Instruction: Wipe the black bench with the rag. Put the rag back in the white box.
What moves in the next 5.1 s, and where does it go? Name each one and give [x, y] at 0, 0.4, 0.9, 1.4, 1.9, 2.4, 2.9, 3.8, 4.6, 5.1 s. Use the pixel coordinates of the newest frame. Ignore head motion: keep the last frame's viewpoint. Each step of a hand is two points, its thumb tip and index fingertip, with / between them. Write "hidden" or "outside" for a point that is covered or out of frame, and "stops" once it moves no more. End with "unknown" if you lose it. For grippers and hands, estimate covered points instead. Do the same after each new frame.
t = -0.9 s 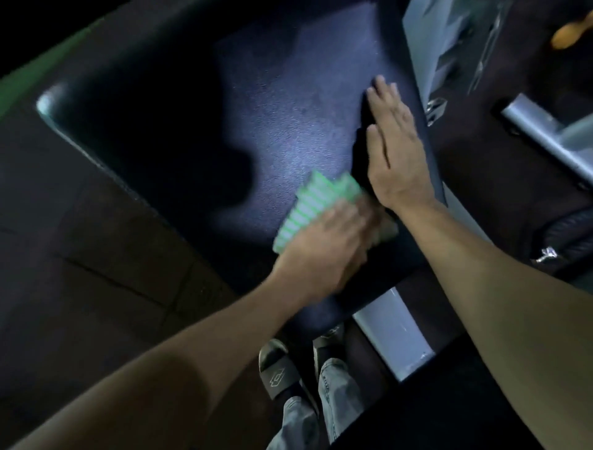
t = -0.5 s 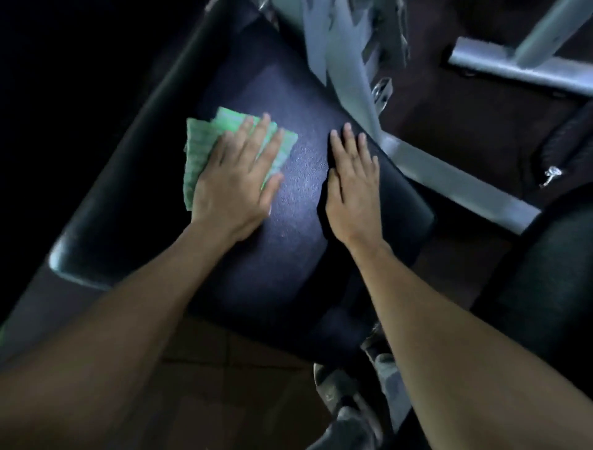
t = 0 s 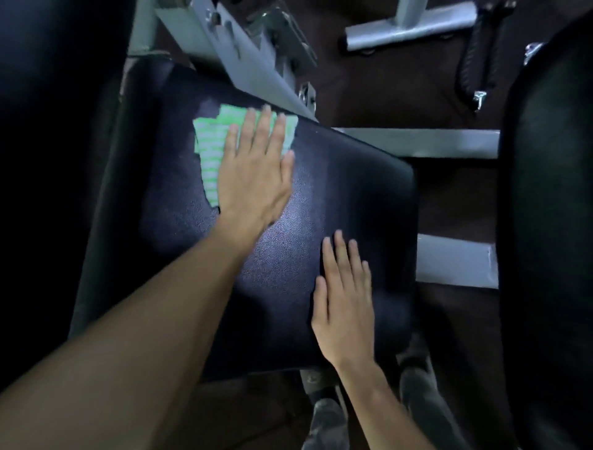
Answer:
green striped rag: [241, 153] [357, 231] [371, 238] [183, 247] [235, 221] [168, 315] outside hidden hidden hidden
left hand: [289, 150]/[278, 114] [389, 262]/[398, 232] [401, 268]/[414, 239] [219, 232]/[193, 199] [271, 211]/[251, 175] [188, 282]/[141, 275] outside unknown
right hand: [324, 276]/[329, 239] [390, 305]/[399, 276] [413, 299]/[418, 274] [317, 182]/[324, 149] [316, 185]/[323, 148] [310, 184]/[324, 145] outside unknown

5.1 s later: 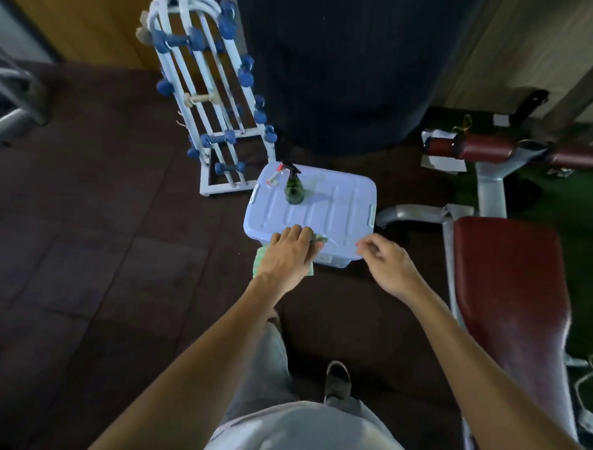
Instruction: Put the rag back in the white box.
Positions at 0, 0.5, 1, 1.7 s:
green striped rag: [287, 257] [306, 185] [309, 215] [315, 180]
left hand: [318, 244]/[305, 243] [329, 180]/[321, 178] [324, 215]/[320, 213] [314, 177]/[312, 177]
right hand: [360, 245]/[354, 249] [348, 171]/[346, 175] [332, 214]/[337, 209] [361, 138]/[359, 137]

